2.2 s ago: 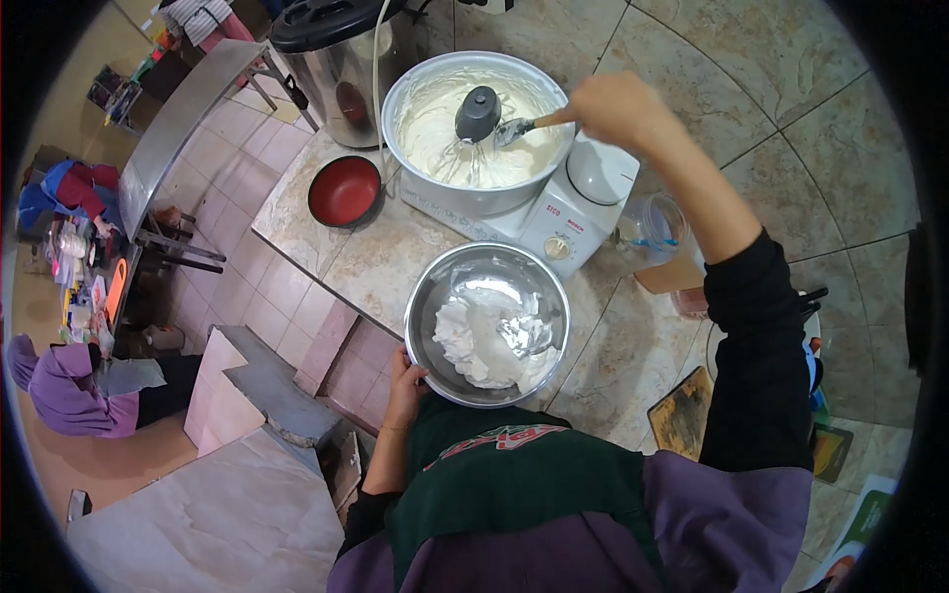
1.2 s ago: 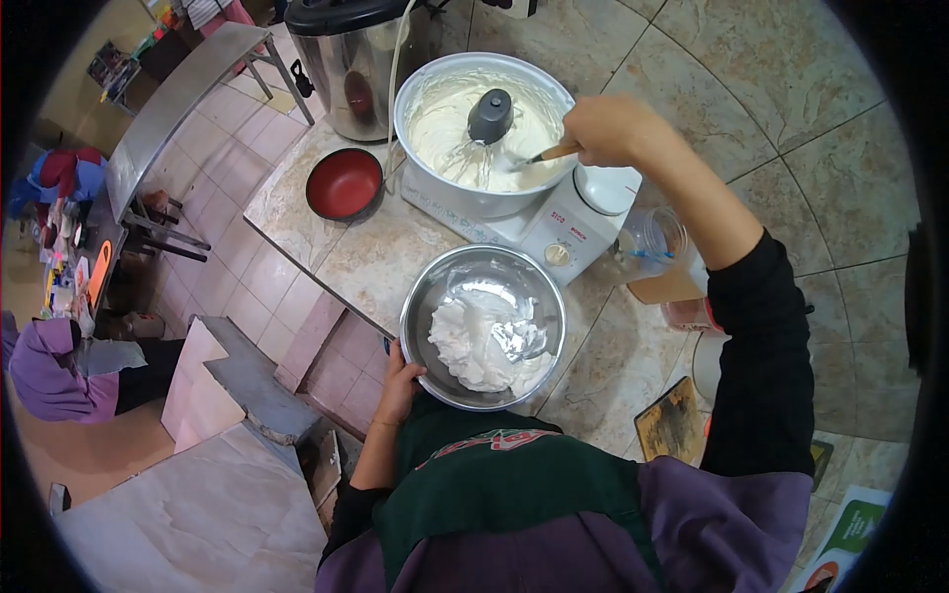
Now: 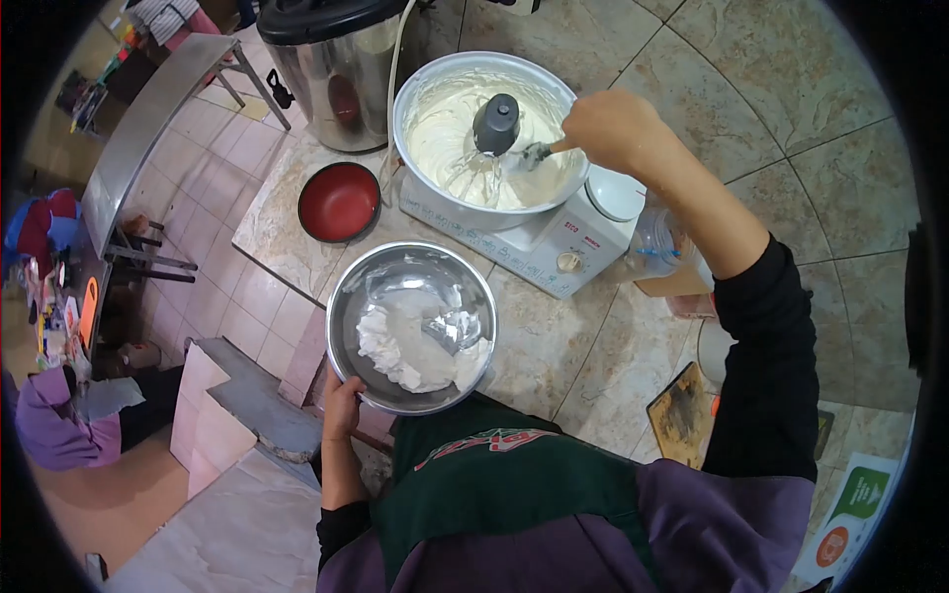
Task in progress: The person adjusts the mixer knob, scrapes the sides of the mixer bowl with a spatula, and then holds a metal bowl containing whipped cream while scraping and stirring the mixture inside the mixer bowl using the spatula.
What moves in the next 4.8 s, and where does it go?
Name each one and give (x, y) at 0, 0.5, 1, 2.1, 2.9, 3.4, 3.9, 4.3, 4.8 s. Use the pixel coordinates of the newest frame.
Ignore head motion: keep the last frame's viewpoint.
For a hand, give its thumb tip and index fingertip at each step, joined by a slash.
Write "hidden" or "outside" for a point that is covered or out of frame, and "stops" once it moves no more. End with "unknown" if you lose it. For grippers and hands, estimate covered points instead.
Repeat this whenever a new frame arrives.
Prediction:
wooden-handled spatula: (555, 147) (547, 134) (537, 146) (546, 127) (557, 170) (483, 162) (520, 147) (570, 145) (555, 90)
left hand: (361, 383)/(348, 344) (343, 368)/(344, 342) stops
right hand: (581, 151)/(596, 138) (604, 137)/(583, 133) (585, 130)/(590, 135) (583, 125)/(569, 125) (584, 160)/(600, 168) (506, 159)/(525, 148) (559, 135)/(590, 136) (625, 126)/(604, 137) (581, 73)/(584, 68)

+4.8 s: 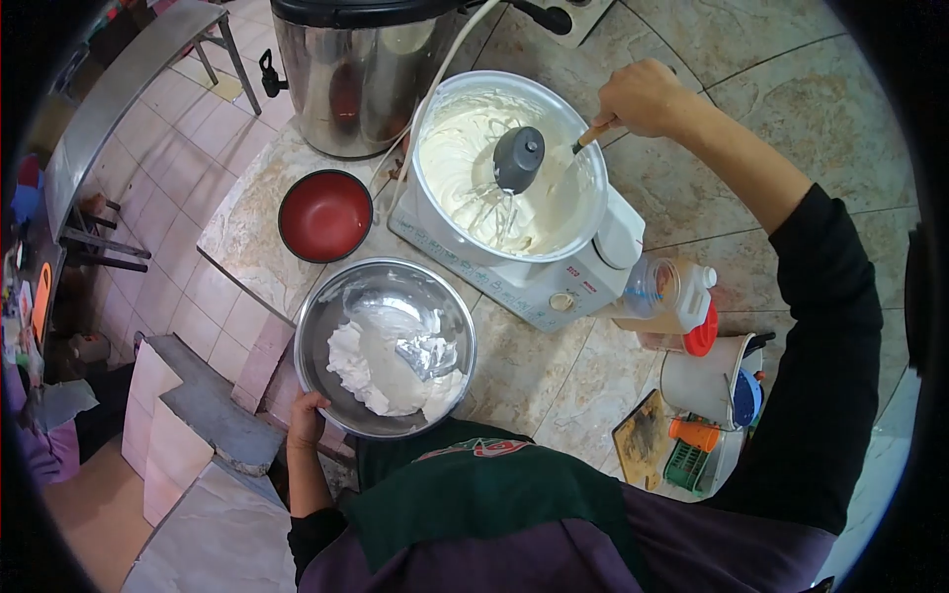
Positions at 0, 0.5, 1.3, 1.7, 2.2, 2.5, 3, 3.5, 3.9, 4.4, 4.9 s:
wooden-handled spatula: (587, 136) (546, 96) (500, 83) (510, 74) (473, 110) (470, 92) (527, 76) (555, 107) (583, 116) (544, 79) (609, 161)
right hand: (619, 126)/(621, 120) (563, 77)/(569, 69) (516, 54)/(516, 55) (567, 45)/(548, 39) (530, 83)/(522, 72) (525, 63)/(497, 52) (576, 61)/(569, 50) (603, 109)/(613, 112) (625, 122)/(636, 121) (583, 73)/(595, 66) (642, 166)/(661, 169)

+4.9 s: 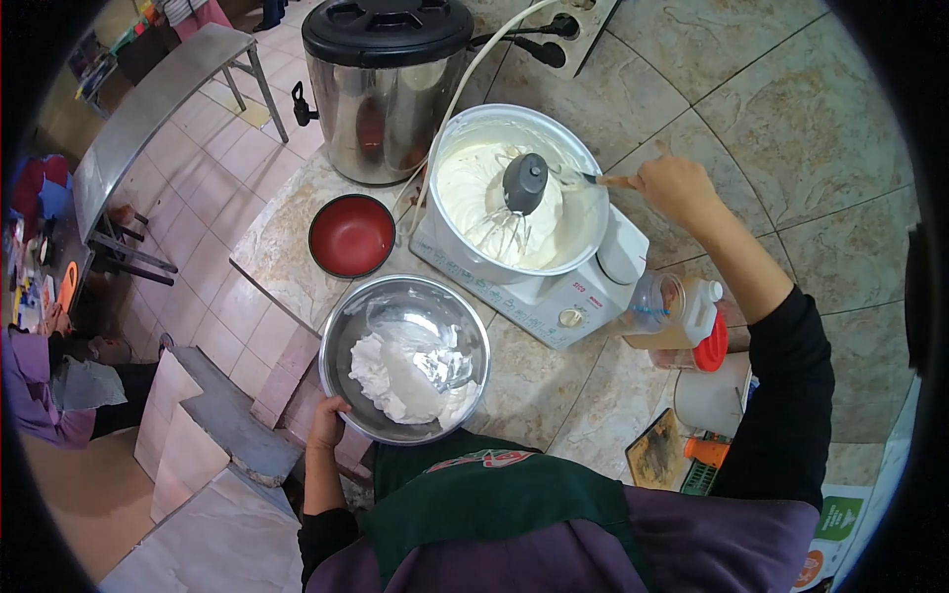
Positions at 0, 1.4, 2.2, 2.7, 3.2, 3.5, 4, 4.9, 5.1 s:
wooden-handled spatula: (607, 181) (541, 147) (511, 121) (516, 128) (523, 138) (570, 166) (522, 155) (488, 141) (509, 132)
right hand: (636, 184)/(655, 186) (587, 152)/(582, 140) (540, 112)/(540, 109) (521, 126)/(522, 124) (526, 185)/(532, 174) (563, 215)/(572, 210) (559, 147)/(563, 141) (523, 134)/(502, 122) (541, 134)/(535, 124)

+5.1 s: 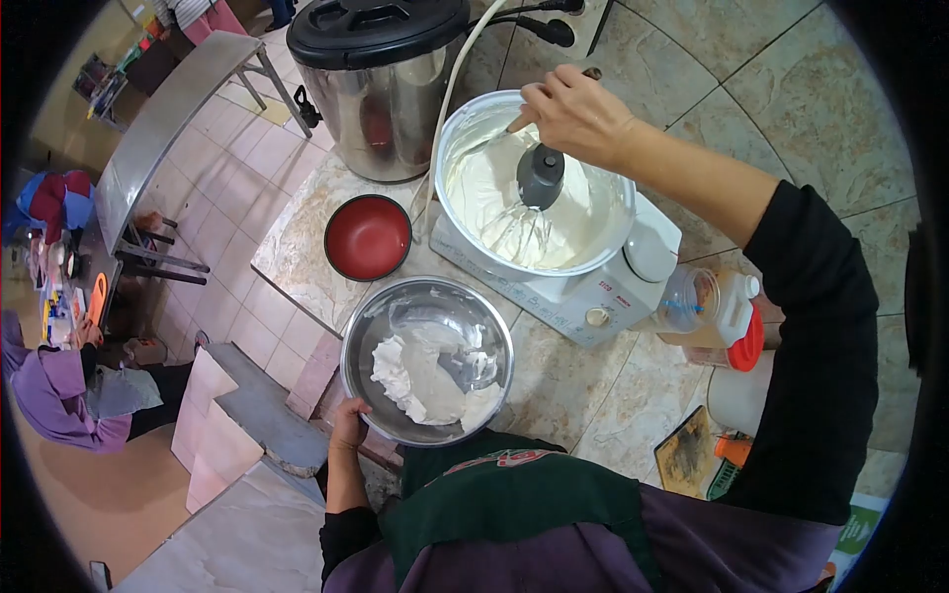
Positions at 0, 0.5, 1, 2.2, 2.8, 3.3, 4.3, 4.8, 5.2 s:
wooden-handled spatula: (517, 123) (491, 131) (480, 201) (497, 123) (496, 157) (499, 182) (475, 136) (480, 146) (488, 200)
right hand: (553, 123)/(545, 112) (523, 126)/(530, 119) (533, 186)/(539, 179) (522, 100)/(527, 96) (533, 118)/(517, 125) (521, 151)/(518, 144) (513, 93)/(522, 78) (511, 124)/(509, 119) (514, 181)/(515, 169)

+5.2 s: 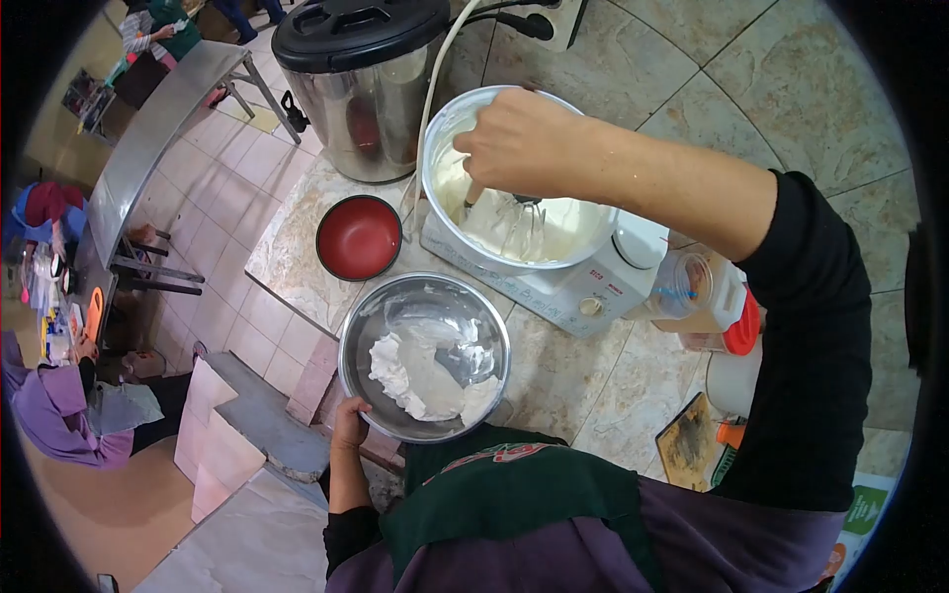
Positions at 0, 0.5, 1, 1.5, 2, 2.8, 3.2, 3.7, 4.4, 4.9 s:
wooden-handled spatula: (473, 193) (516, 220) (558, 249) (618, 229) (645, 165) (588, 217) (601, 214) (586, 178) (604, 216) (573, 165)
right hand: (498, 172)/(498, 161) (543, 268)/(529, 256) (618, 236)/(573, 252) (697, 219)/(653, 219) (728, 152)/(686, 143) (621, 202)/(619, 193) (635, 224)/(638, 218) (618, 191)/(620, 191) (646, 217)/(655, 215) (611, 177)/(608, 172)

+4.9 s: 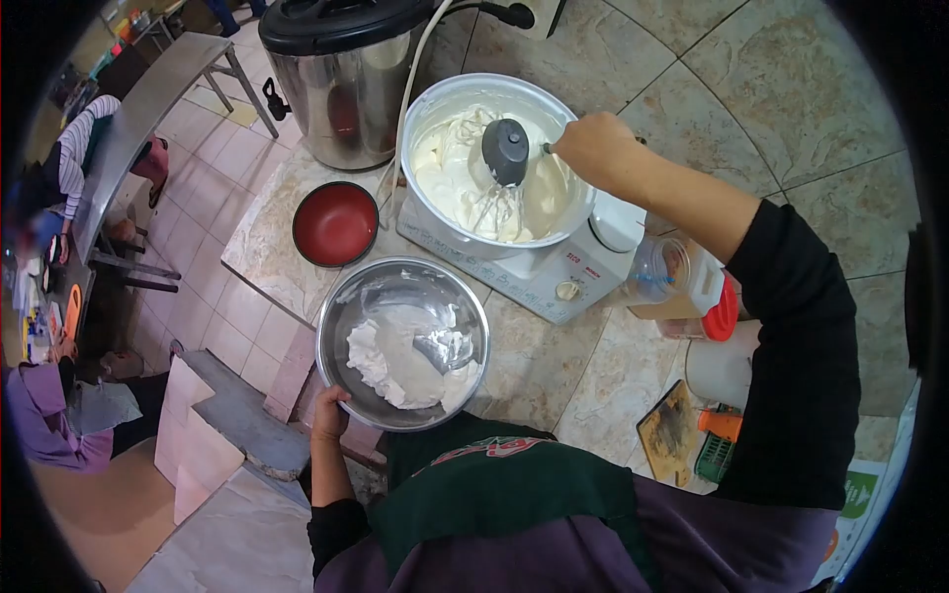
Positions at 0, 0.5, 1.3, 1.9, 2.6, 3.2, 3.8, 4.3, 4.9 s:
wooden-handled spatula: (550, 148) (585, 197) (566, 175) (578, 203) (550, 207) (524, 146) (487, 199) (514, 237) (527, 207)
right hand: (588, 160)/(585, 156) (630, 196)/(628, 196) (595, 186)/(598, 190) (623, 199)/(620, 193) (582, 197)/(590, 189) (605, 122)/(600, 125) (554, 260)/(535, 237) (585, 289)/(563, 270) (620, 238)/(546, 205)

